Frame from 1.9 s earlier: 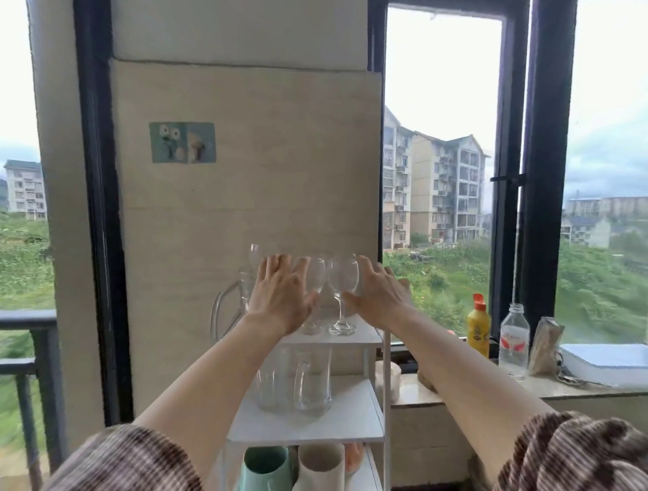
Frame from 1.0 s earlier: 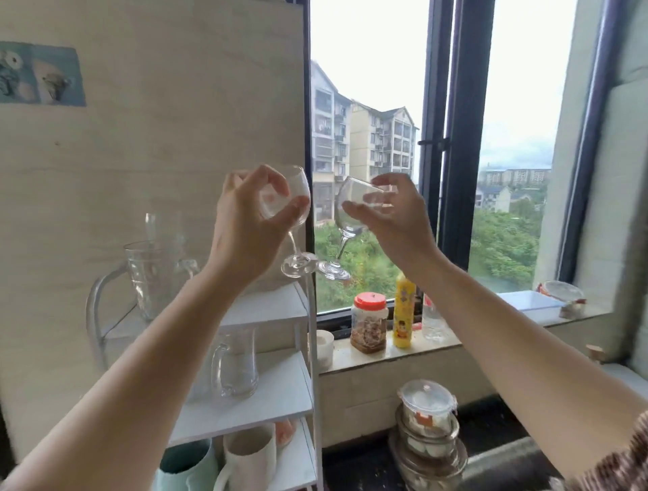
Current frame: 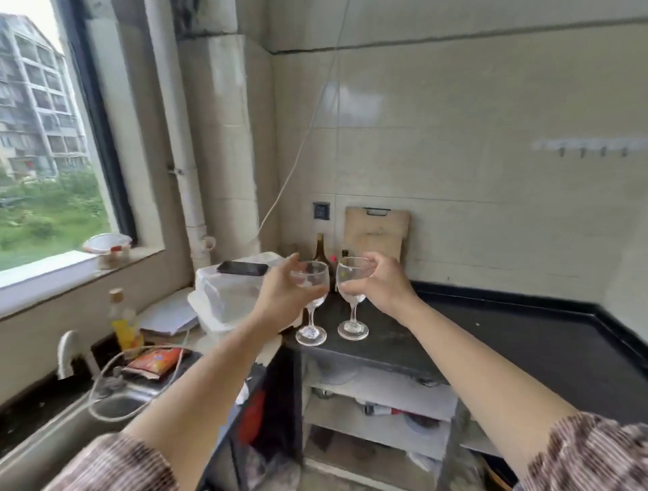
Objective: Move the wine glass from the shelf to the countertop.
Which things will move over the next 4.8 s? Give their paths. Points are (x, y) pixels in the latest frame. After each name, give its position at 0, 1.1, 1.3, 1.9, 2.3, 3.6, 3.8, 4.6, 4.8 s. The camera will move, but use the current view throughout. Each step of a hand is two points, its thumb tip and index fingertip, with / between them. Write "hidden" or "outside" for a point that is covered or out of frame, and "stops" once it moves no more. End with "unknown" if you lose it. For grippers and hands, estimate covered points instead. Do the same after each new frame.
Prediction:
small wine glass: (312, 297) (456, 283) (454, 290) (450, 288) (451, 287) hidden hidden hidden hidden
small wine glass: (353, 292) (480, 281) (474, 285) (466, 287) (466, 285) hidden hidden hidden hidden
left hand: (328, 289)/(301, 254) (465, 280)/(456, 268) (463, 287)/(455, 276) (455, 285)/(452, 278) (454, 284)/(446, 273) (159, 344)/(131, 337) outside unknown
right hand: (341, 288)/(355, 264) (474, 283)/(480, 273) (470, 288)/(473, 278) (464, 290)/(465, 281) (462, 287)/(465, 278) (203, 331)/(195, 313) (51, 378)/(35, 347) unknown

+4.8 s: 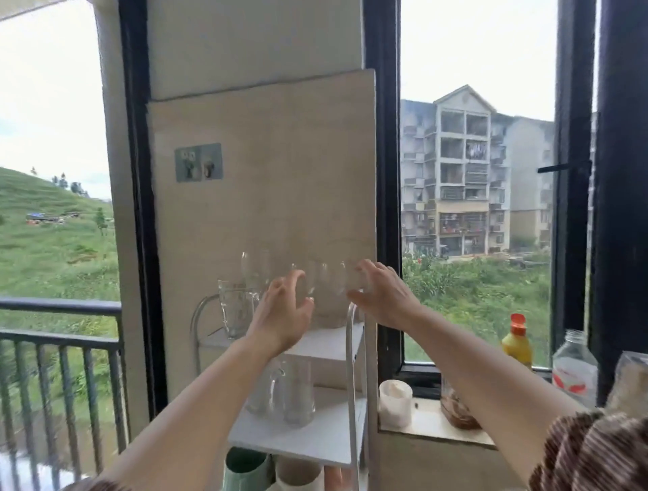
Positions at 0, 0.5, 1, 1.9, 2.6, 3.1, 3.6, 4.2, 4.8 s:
small wine glass: (303, 283) (304, 284) (294, 255) outside hidden hidden hidden hidden hidden
small wine glass: (333, 285) (333, 282) (333, 254) outside hidden hidden hidden hidden hidden
left hand: (310, 296)/(301, 271) (314, 279)/(307, 259) (308, 246)/(298, 239) outside unknown
right hand: (346, 290)/(354, 268) (323, 275)/(330, 267) (326, 247)/(338, 247) outside unknown

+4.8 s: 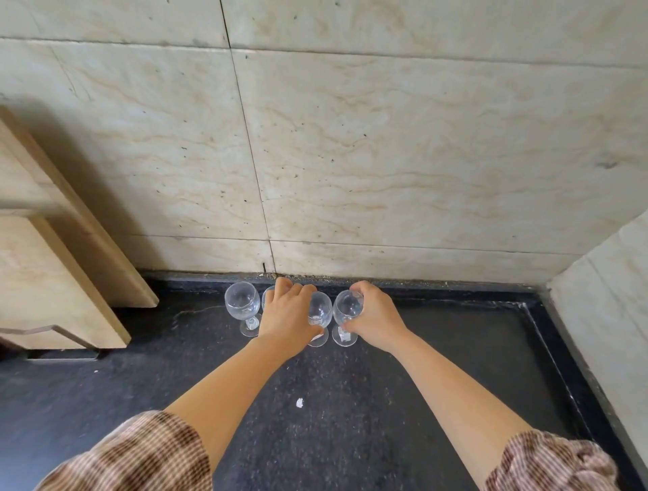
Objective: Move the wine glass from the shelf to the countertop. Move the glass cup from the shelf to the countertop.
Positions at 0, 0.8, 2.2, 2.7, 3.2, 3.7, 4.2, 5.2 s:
left hand: (323, 323)/(316, 288) (198, 331)/(178, 300) unknown
right hand: (339, 324)/(347, 289) (250, 335)/(258, 310) unknown

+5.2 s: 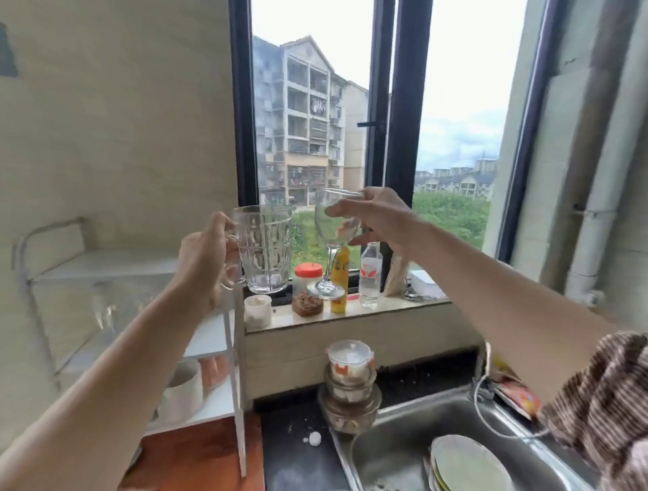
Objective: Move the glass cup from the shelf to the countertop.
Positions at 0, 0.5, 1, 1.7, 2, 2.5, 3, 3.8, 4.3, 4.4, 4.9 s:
large wine glass: (336, 235) outside hidden hidden hidden hidden hidden hidden hidden hidden hidden
grid-patterned glass mug: (263, 249) (642, 424) outside hidden hidden outside outside outside outside stops
left hand: (232, 224)/(242, 230) outside/(607, 378) outside unknown
right hand: (324, 211)/(342, 208) outside outside unknown

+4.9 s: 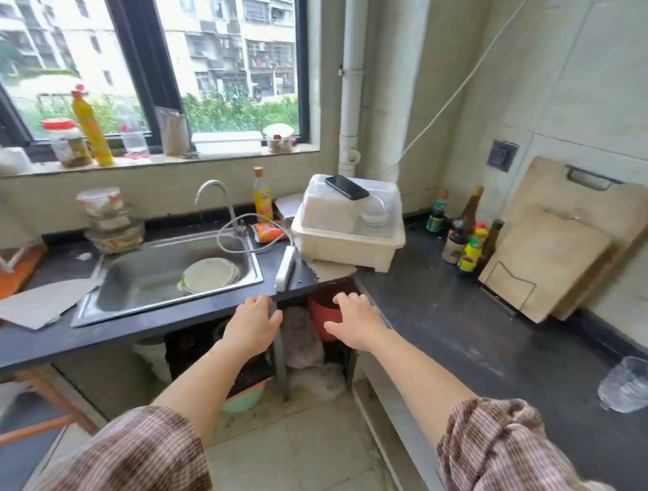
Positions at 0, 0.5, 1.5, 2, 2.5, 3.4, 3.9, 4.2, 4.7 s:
ribbed glass mug: hidden outside outside outside outside outside (108, 260) (224, 294) (403, 341)
smooth glass mug: hidden outside outside outside outside outside (109, 265) (238, 315) (434, 377)
left hand: (279, 308)/(269, 301) (18, 296)/(5, 291) outside outside outside outside (99, 244)/(91, 255) (222, 277)/(220, 289) (406, 325)/(406, 338)
right hand: (326, 320)/(336, 300) (82, 293)/(92, 265) outside outside outside outside (111, 252)/(96, 264) (245, 305)/(230, 316) (451, 372)/(433, 379)

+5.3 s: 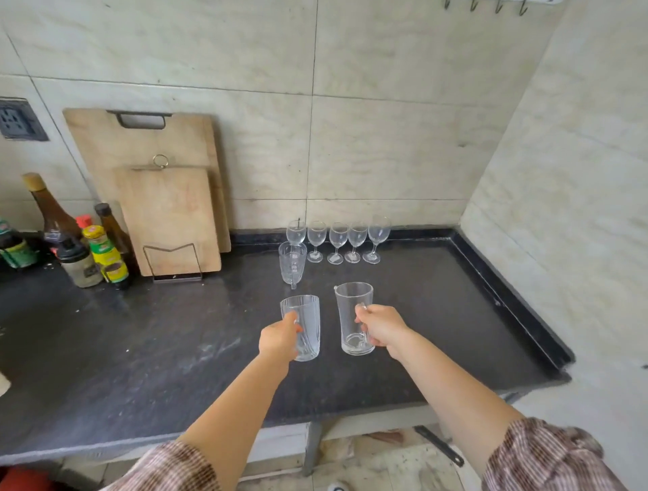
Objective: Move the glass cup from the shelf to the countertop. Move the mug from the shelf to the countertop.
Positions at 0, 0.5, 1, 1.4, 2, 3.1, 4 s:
ribbed glass mug: (301, 327) (335, 260) (332, 248) (330, 246) (330, 251) hidden hidden
smooth glass mug: (355, 318) (368, 255) (357, 246) (355, 247) (356, 250) hidden hidden
left hand: (294, 316)/(301, 328) (329, 267)/(338, 275) (328, 262)/(335, 267) (326, 264)/(334, 266) (288, 296)/(290, 295) unknown
right hand: (357, 305)/(356, 321) (367, 262)/(371, 274) (354, 260)/(355, 270) (352, 262)/(351, 272) (318, 284)/(331, 289) unknown

